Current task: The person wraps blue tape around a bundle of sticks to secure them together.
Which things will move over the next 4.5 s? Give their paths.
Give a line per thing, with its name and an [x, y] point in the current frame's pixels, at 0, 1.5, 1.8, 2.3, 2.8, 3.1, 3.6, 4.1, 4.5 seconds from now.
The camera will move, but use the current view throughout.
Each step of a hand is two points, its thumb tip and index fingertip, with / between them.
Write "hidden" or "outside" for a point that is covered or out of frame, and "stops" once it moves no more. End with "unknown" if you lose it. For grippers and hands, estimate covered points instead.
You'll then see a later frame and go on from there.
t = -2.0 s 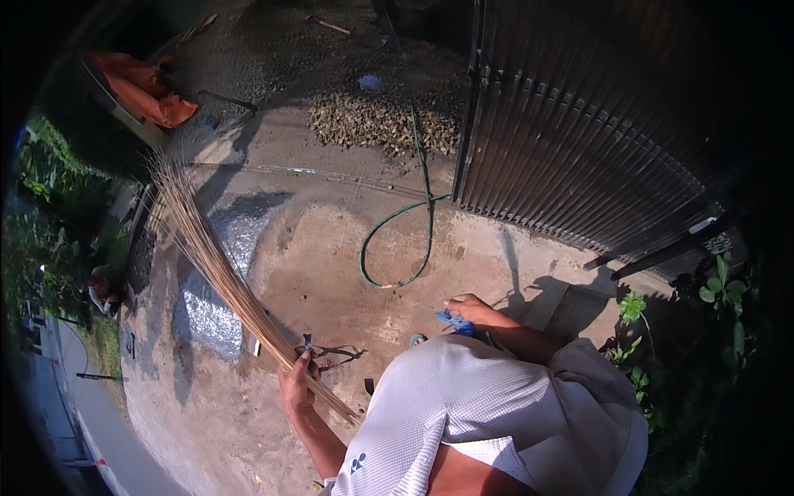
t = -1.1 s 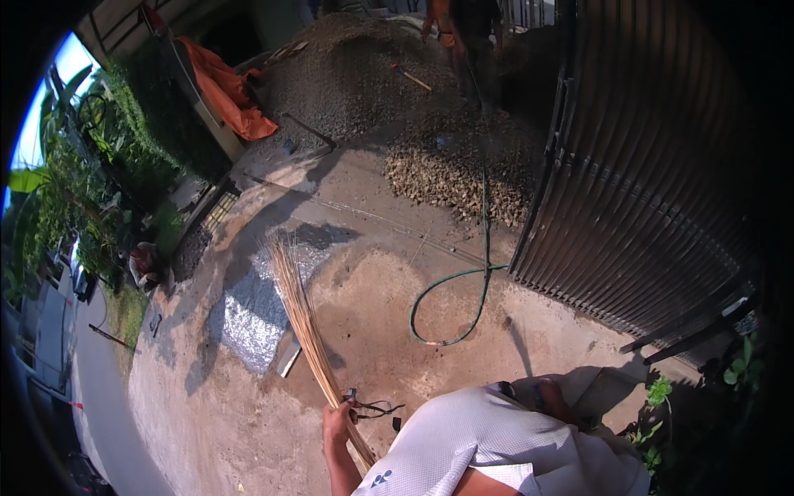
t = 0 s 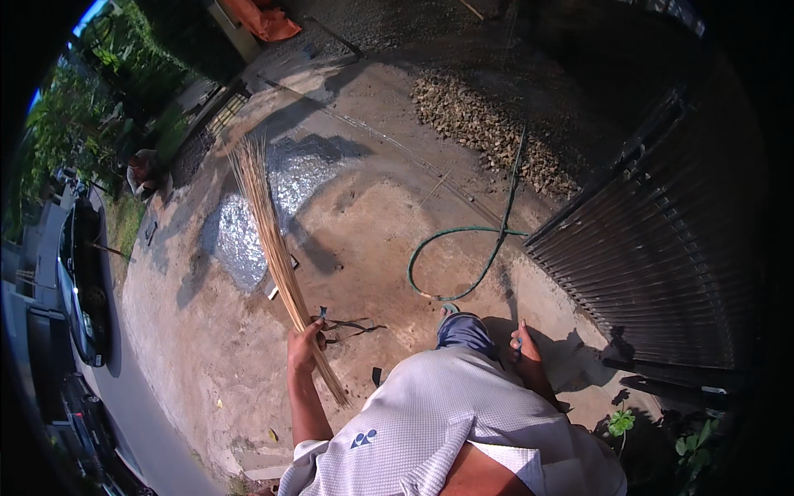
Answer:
bundle of thin sticks (broom): [280, 270] [242, 142] [243, 115] [226, 81] [237, 62] [239, 51] [230, 37] [237, 22] [240, 15]
blue tape strip: [516, 343] hidden hidden [384, 82] [361, 48] [352, 36] [338, 19] hidden hidden
black rubber strip: [344, 326] [264, 172] [262, 135] [257, 91] [257, 68] [248, 58] [245, 41] [250, 25] [247, 21]
left hand: [319, 321]/[321, 323] [256, 173]/[258, 177] [254, 137]/[255, 140] [238, 93]/[239, 97] [249, 69]/[250, 72] [246, 57]/[246, 59] [240, 41]/[241, 43] [242, 26]/[243, 28] [242, 22]/[242, 23]
right hand: [517, 328]/[514, 339] [436, 213]/[436, 211] [411, 184]/[410, 187] [381, 77]/[380, 83] [342, 48]/[341, 52] [364, 45]/[365, 50] [334, 18]/[339, 19] [299, 21]/[302, 24] [313, 35]/[316, 34]

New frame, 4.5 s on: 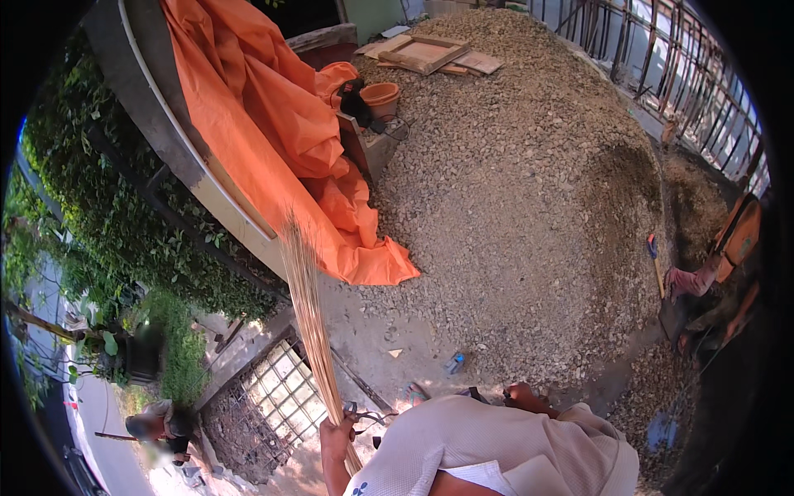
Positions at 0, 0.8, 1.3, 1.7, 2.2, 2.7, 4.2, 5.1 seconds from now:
bundle of thin sticks (broom): [315, 345] [303, 215] [382, 144] [438, 147] [414, 101] [426, 101] [503, 259] [430, 157]
black rubber strip: [366, 418] [334, 280] [363, 222] [386, 204] [393, 237] [409, 218] [426, 223] [356, 248]
left hand: [350, 419]/[350, 418] [314, 280]/[314, 282] [356, 212]/[353, 215] [390, 193]/[388, 195] [385, 144]/[389, 146] [404, 132]/[409, 134] [441, 263]/[441, 258] [379, 195]/[398, 212]
right hand: [501, 404]/[503, 395] [410, 119]/[415, 115] [360, 213]/[359, 205] [396, 202]/[403, 207] [420, 332]/[425, 331] [409, 368]/[412, 366] [470, 231]/[481, 230] [449, 131]/[437, 142]

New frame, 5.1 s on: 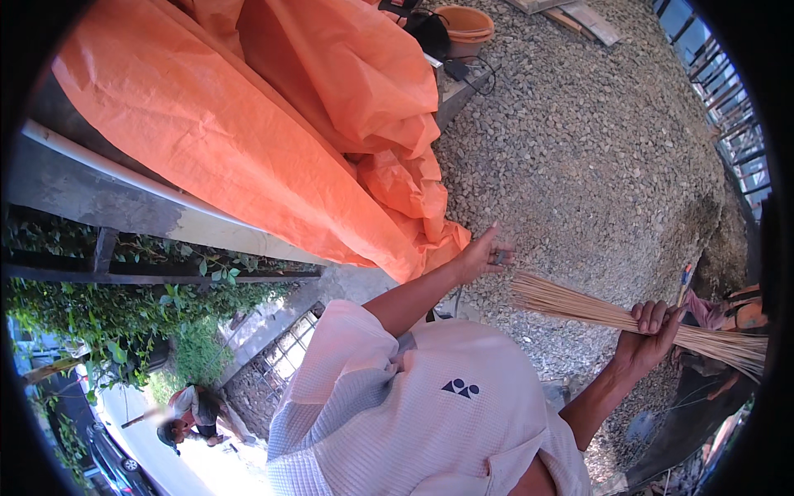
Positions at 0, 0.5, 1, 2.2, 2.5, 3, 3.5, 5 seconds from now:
bundle of thin sticks (broom): [645, 324] [564, 264] [407, 261] [361, 266] [356, 271] [355, 277] [349, 279] [351, 282]
black rubber strip: [457, 301] [440, 321] [388, 390] [392, 383] stops
left hand: [496, 227]/[513, 252] [443, 344]/[447, 353] [424, 397]/[424, 401] [434, 412]/[432, 411] stops
right hand: [681, 311]/[666, 321] [501, 289]/[513, 296] [381, 319]/[391, 319] [356, 285]/[355, 280] [350, 282]/[352, 278] [348, 286]/[347, 281] [340, 284]/[343, 280] [339, 285]/[346, 281]

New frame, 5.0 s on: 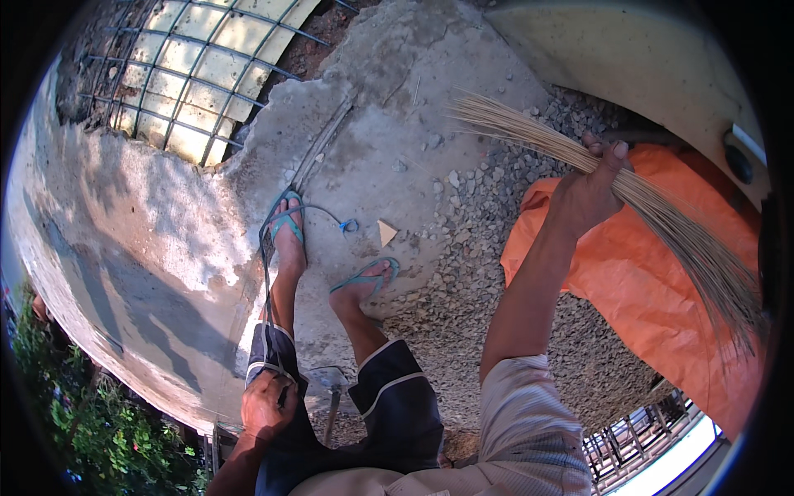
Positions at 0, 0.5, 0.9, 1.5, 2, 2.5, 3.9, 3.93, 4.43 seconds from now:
bundle of thin sticks (broom): [627, 186] [621, 185] [607, 173] [641, 260] outside hidden hidden hidden hidden
black rubber strip: [263, 242] [262, 244] [262, 242] [259, 268] [368, 324] hidden hidden hidden outside
left hand: [292, 389]/[288, 384] [293, 388]/[288, 383] [294, 388]/[289, 382] [310, 389]/[295, 359] outside/[421, 495] unknown
right hand: [614, 137]/[603, 145] [603, 139]/[589, 146] [554, 113]/[544, 121] [630, 220]/[605, 226] unknown

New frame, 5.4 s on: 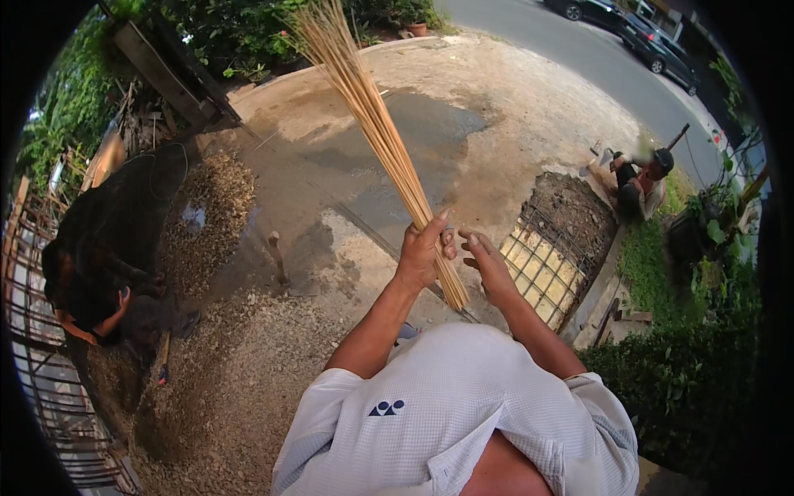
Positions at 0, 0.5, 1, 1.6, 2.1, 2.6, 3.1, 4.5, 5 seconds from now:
bundle of thin sticks (broom): [397, 167] [445, 193] [422, 212] [408, 217] [396, 254] [390, 268] [391, 290] [439, 247] [471, 250]
black rubber strip: [466, 314] [486, 238] [429, 295] hidden hidden [477, 334] stops
left hand: [444, 212]/[442, 226] [476, 265]/[472, 274] [457, 282]/[452, 287] [453, 282]/[453, 293] [451, 278]/[453, 292] [438, 292]/[439, 318] [459, 294]/[461, 318] [470, 254]/[470, 274] [497, 279]/[492, 291]
right hand: [473, 237]/[461, 233] [523, 231]/[520, 235] [522, 273]/[517, 258] [503, 305]/[506, 279] [478, 356]/[468, 333] [465, 317]/[434, 325] [491, 284]/[441, 298] [492, 330]/[483, 334] [480, 348]/[482, 346]

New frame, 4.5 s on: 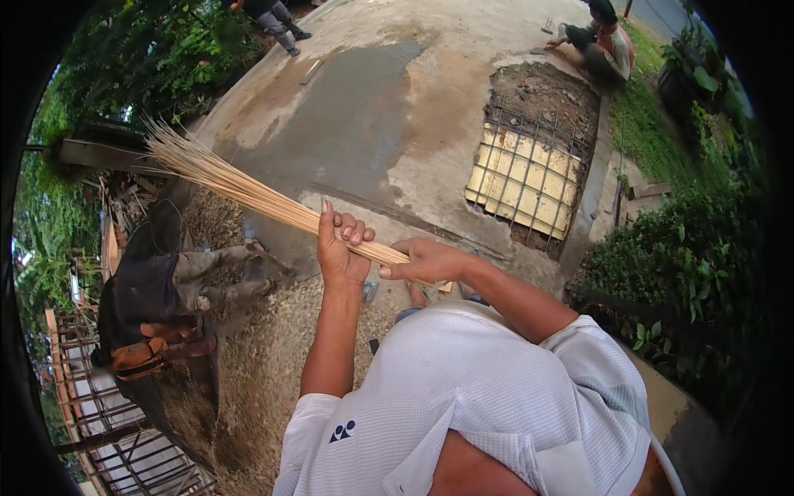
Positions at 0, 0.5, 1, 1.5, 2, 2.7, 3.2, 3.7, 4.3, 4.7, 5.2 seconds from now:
bundle of thin sticks (broom): [292, 213] [363, 191] [472, 200] [517, 230] [494, 228] [420, 233] [414, 243] [415, 242] [429, 216] [409, 171] [341, 290]
left hand: [324, 205]/[335, 222] [405, 207]/[405, 221] [401, 257]/[397, 265] [365, 378]/[360, 386] [386, 329]/[376, 328] [378, 390]/[375, 397] [385, 389]/[383, 397] [388, 393]/[388, 401] [387, 376]/[388, 382] [385, 353]/[381, 348] [411, 294]/[402, 284]
right hand: [389, 267]/[397, 271] [413, 283]/[421, 280] [462, 255]/[465, 257] [495, 263]/[495, 265] [482, 269]/[482, 272] [387, 251]/[388, 254] [380, 245]/[381, 248] [379, 249]/[381, 251] [397, 232]/[400, 234] [402, 220]/[406, 224] [425, 296]/[426, 291]

